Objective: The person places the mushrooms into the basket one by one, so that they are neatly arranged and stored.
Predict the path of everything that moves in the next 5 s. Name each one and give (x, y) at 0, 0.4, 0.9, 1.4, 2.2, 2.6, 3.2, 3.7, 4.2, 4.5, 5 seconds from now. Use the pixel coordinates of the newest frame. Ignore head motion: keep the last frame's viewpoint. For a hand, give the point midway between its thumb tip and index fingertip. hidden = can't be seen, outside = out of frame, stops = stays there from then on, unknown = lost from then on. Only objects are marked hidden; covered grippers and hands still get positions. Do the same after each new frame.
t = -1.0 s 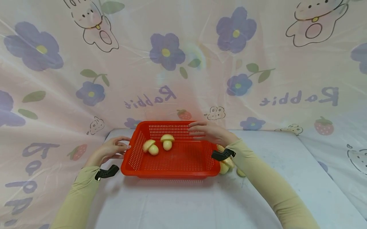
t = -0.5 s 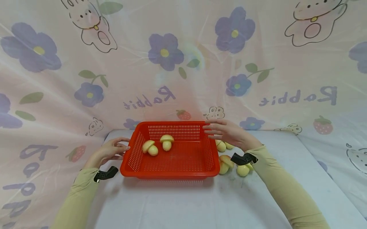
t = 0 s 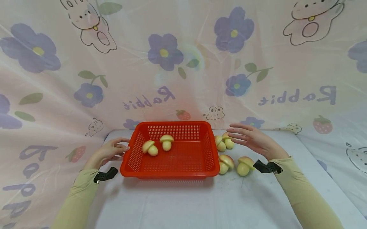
right hand: (235, 128) (251, 140) (261, 149) (262, 157) (260, 160) (257, 160) (253, 160) (250, 160) (248, 159) (246, 159) (250, 158)

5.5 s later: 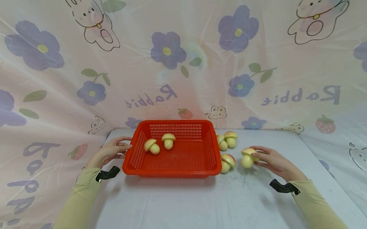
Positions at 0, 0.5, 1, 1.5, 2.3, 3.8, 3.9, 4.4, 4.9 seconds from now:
yellow toy mushroom: (249, 158) (246, 153) (243, 149) (236, 146) (223, 142) (198, 133) (197, 132) (192, 129) (187, 131)
right hand: (254, 152) (251, 147) (247, 143) (240, 141) (226, 136) (200, 127) (200, 126) (193, 124) (188, 127)

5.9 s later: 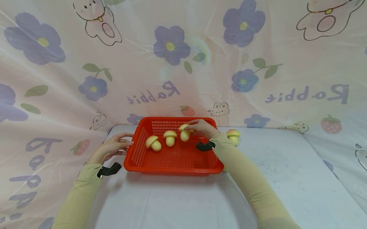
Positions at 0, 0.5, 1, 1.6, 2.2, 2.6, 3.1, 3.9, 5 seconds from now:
right hand: (186, 127) (185, 130) (185, 132) (186, 135) (186, 137) (187, 135) (188, 135) (190, 133) (207, 114)

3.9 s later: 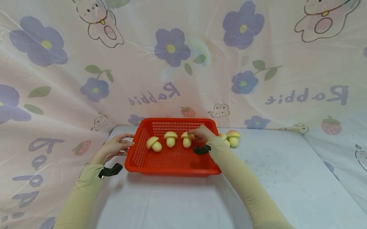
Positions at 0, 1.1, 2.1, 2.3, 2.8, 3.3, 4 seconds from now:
right hand: (190, 134) (207, 114) (234, 129) (237, 133) (242, 146) (241, 153) (237, 155)

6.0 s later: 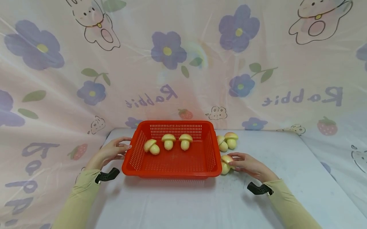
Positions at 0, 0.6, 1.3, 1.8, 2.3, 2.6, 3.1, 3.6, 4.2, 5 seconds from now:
yellow toy mushroom: (227, 165) (228, 162) (229, 161) (233, 156) (236, 152) (236, 148) (235, 142) (225, 138) (209, 136) (187, 138)
right hand: (231, 161) (232, 158) (235, 157) (239, 152) (242, 147) (243, 144) (241, 137) (231, 132) (214, 132) (191, 132)

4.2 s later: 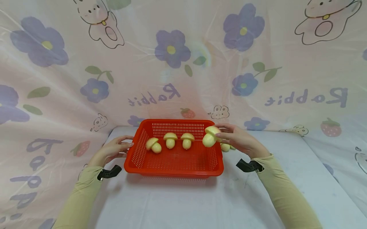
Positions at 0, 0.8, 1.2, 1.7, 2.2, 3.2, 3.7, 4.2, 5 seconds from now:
yellow toy mushroom: (211, 136) (189, 137) (181, 139) (173, 141) (168, 146) (167, 156) (167, 160) stops
right hand: (216, 132) (193, 131) (185, 133) (176, 136) (170, 141) (168, 151) (167, 156) stops

